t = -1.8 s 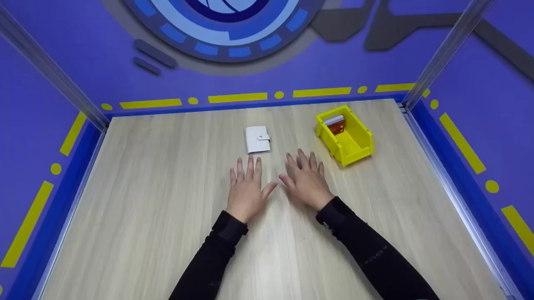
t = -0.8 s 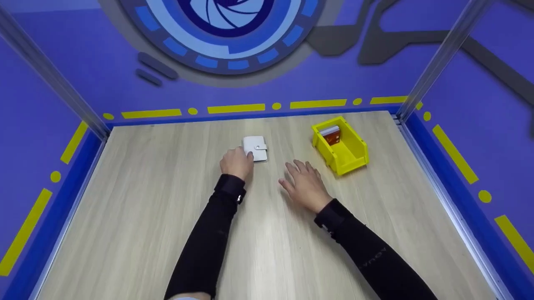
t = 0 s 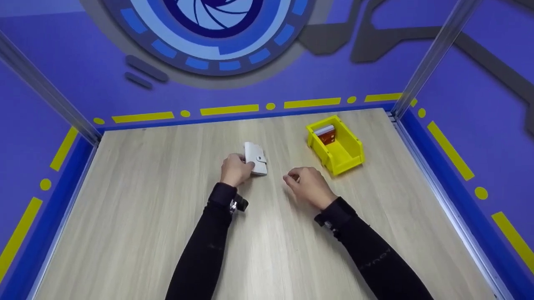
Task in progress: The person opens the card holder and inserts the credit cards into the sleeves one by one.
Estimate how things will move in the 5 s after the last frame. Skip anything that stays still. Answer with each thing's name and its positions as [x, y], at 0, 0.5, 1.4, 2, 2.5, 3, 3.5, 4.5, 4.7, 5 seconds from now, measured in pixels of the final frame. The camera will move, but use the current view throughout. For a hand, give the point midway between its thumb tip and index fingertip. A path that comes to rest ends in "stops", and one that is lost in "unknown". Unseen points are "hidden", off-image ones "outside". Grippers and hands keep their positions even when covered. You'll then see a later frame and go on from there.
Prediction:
white card holder: [255, 159] [271, 170] [277, 173] [275, 170] [278, 173] [282, 175] [286, 184] [281, 204] stops
left hand: [253, 165] [271, 181] [278, 182] [272, 179] [275, 181] [278, 182] [278, 186] [259, 206] stops
right hand: [287, 181] [280, 178] [293, 177] [291, 170] [293, 173] [294, 175] [297, 182] [302, 193] [297, 190] [293, 194]

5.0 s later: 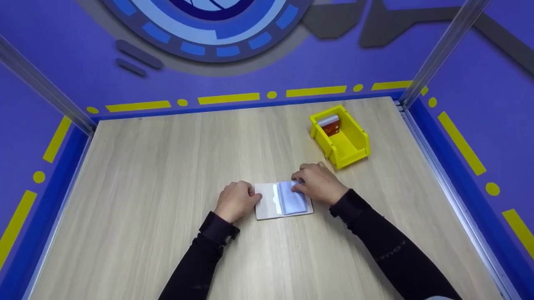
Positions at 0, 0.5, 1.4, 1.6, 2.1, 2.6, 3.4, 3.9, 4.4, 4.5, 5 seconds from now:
right hand: [294, 188] [295, 189] [293, 186] [293, 185] [294, 189] [273, 190] [277, 190] [318, 134] [331, 127] stops

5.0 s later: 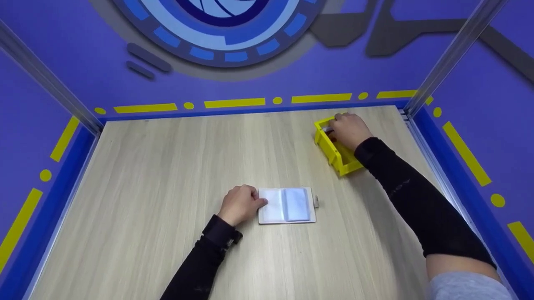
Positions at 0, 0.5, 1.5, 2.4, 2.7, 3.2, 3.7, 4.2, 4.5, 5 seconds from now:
red credit card: [332, 134] [334, 133] [334, 130] [291, 196] [291, 204] [289, 202] [284, 203] [274, 205] stops
right hand: [334, 133] [339, 132] [339, 128] [299, 190] [300, 201] [300, 199] [294, 202] [284, 205] [283, 206] [298, 197]

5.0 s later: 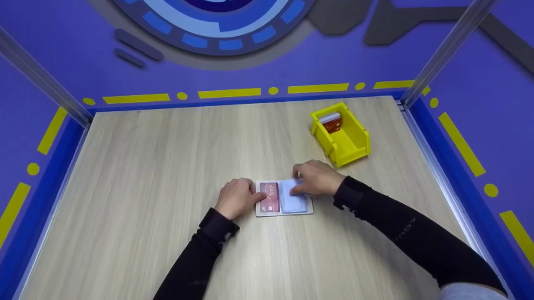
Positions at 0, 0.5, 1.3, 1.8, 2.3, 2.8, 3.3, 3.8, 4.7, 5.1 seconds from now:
red credit card: [332, 125] [332, 125] [332, 125] [332, 125] [332, 125] [332, 125] [328, 125] [331, 124] [292, 196] [282, 194]
right hand: [295, 188] [296, 190] [274, 193] [276, 191] [288, 173] [335, 127] [331, 124] [339, 120] [301, 194] [292, 194]

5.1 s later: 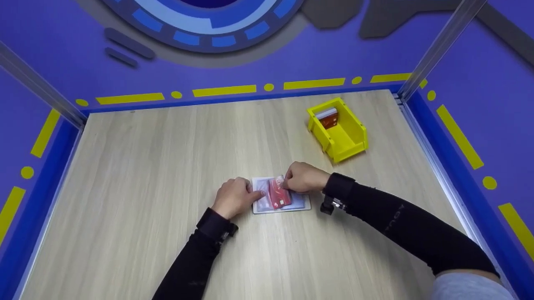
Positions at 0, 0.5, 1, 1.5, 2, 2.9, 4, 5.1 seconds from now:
red credit card: [279, 192] [270, 192] [267, 194] stops
right hand: [290, 192] [281, 195] [278, 196] [293, 184] [292, 183] [287, 179] [269, 185] [268, 177]

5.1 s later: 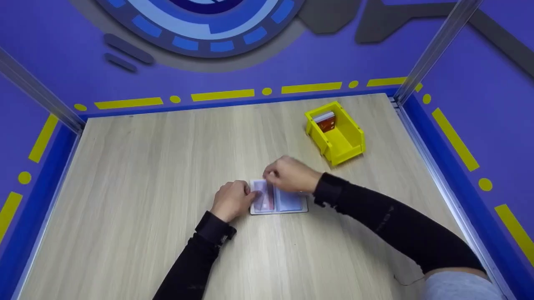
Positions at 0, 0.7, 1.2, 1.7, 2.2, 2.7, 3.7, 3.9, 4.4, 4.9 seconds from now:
red credit card: [326, 124] [326, 124] [323, 124] [325, 122] [301, 134] [279, 194] [264, 195] stops
right hand: [267, 181] [328, 124] [327, 122] [332, 121] [311, 135] [288, 193] [275, 196] [275, 193] [293, 186] [291, 185]

